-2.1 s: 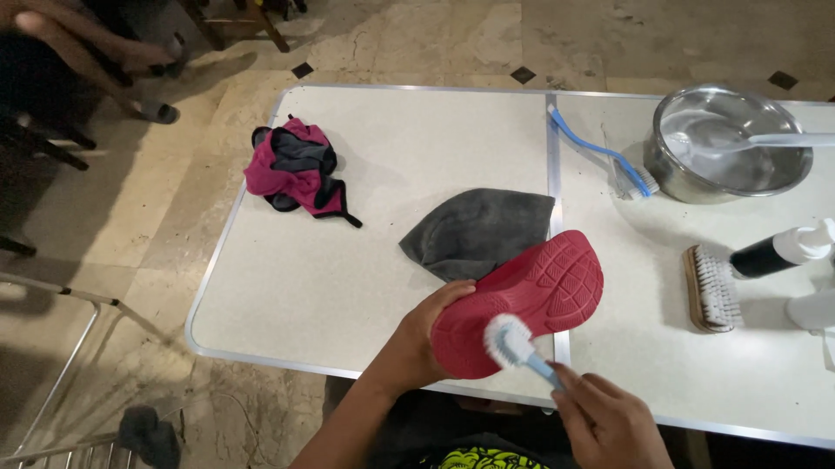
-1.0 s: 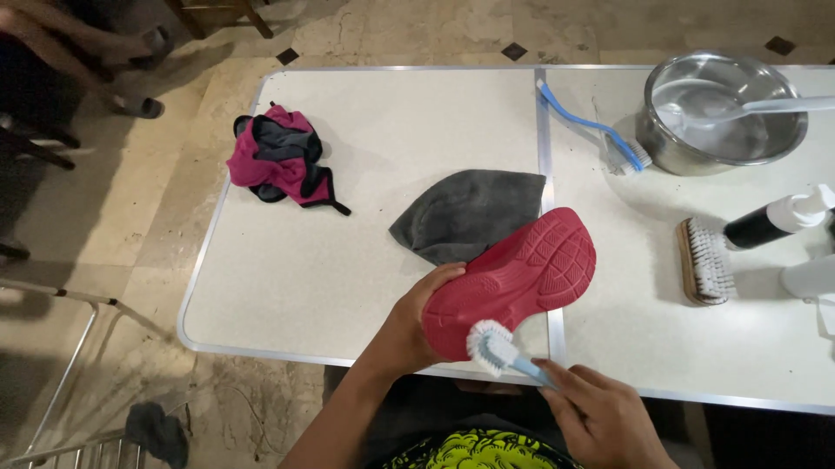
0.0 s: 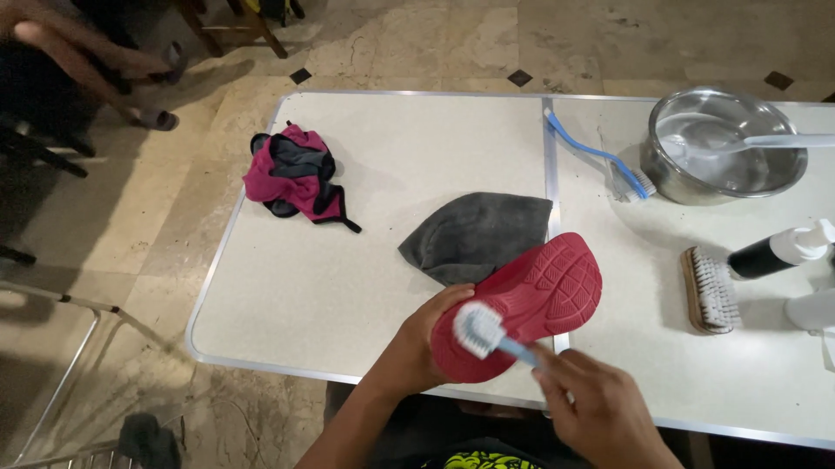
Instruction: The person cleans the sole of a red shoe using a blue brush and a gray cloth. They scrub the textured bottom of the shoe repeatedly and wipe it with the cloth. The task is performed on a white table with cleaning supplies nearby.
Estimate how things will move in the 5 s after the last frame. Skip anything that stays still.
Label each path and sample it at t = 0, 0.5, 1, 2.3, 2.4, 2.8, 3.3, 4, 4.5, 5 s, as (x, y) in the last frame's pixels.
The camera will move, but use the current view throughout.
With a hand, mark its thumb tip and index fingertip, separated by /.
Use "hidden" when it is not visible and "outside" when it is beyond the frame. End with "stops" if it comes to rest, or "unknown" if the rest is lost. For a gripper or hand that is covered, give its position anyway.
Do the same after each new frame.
light blue brush with round white bristle head: (509, 345) (494, 379) (493, 347) (503, 336) (488, 349) (486, 383) (524, 382) (549, 364) (562, 351) (566, 345)
left hand: (484, 377)/(471, 291) (483, 374)/(473, 291) (483, 375)/(475, 291) (483, 375)/(471, 292) (484, 375)/(470, 291) (479, 356)/(471, 294) (486, 379)/(472, 292) (487, 374)/(472, 291) stops
right hand: (541, 374)/(528, 340) (529, 401)/(511, 370) (527, 379)/(512, 346) (530, 371)/(517, 338) (523, 370)/(510, 337) (523, 401)/(505, 371) (560, 404)/(547, 370) (570, 394)/(563, 361) (578, 389)/(573, 355) (590, 377)/(586, 343)

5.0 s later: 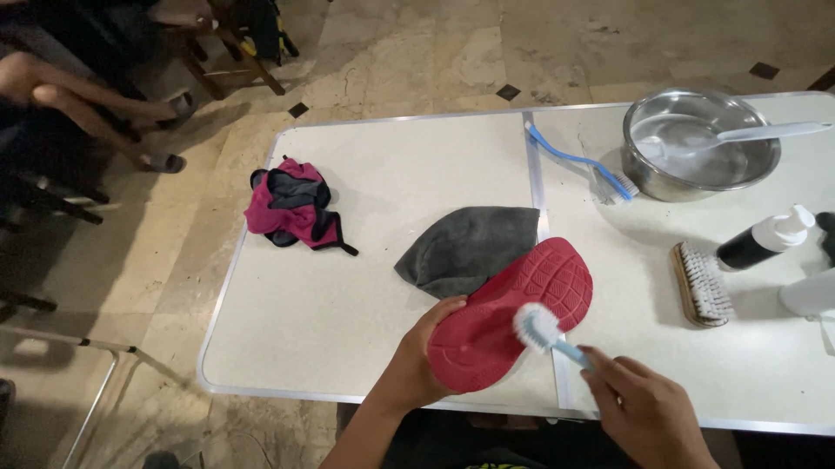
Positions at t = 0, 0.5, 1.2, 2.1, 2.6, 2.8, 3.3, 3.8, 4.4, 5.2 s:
light blue brush with round white bristle head: (562, 347) (550, 359) (547, 360) (590, 323) (563, 343) (595, 310) (571, 334) (592, 309) (568, 318) (573, 283)
right hand: (589, 376)/(582, 343) (579, 388)/(573, 357) (579, 386)/(567, 352) (606, 363)/(604, 334) (593, 368)/(585, 337) (614, 348)/(611, 325) (599, 364)/(593, 336) (613, 342)/(612, 318) (596, 345)/(589, 320) (590, 323)/(580, 295)

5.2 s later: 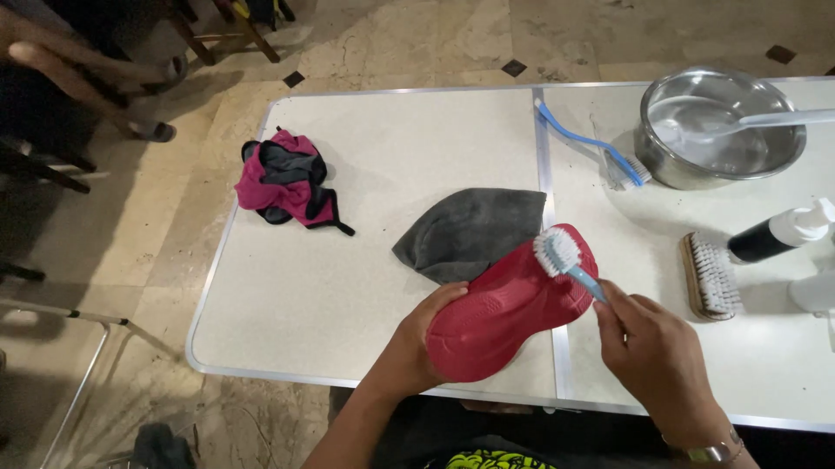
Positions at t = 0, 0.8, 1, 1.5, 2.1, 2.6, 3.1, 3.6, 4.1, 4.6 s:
light blue brush with round white bristle head: (579, 275) (552, 279) (569, 258) (576, 249) (561, 264) (577, 253) (580, 262) (570, 294) (598, 281) (601, 306)
right hand: (595, 317)/(586, 288) (593, 299)/(579, 272) (600, 287)/(588, 259) (606, 280)/(595, 257) (594, 285)/(584, 263) (602, 282)/(593, 260) (607, 289)/(601, 265) (603, 311)/(594, 290) (623, 317)/(617, 295) (627, 337)/(623, 313)

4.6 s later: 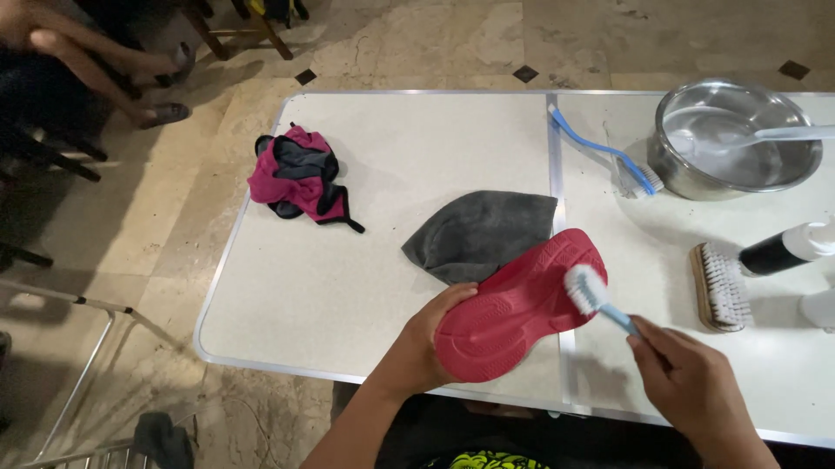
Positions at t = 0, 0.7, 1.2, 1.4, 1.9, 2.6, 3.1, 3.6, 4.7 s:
light blue brush with round white bristle head: (609, 310) (625, 301) (600, 328) (620, 304) (591, 319) (591, 273) (554, 284) (564, 268) (593, 258)
right hand: (635, 341)/(631, 318) (646, 347)/(646, 325) (631, 354)/(624, 332) (642, 344)/(642, 322) (621, 344)/(615, 321) (609, 311)/(602, 296) (587, 308)/(580, 282) (585, 300)/(582, 275) (611, 295)/(609, 272)

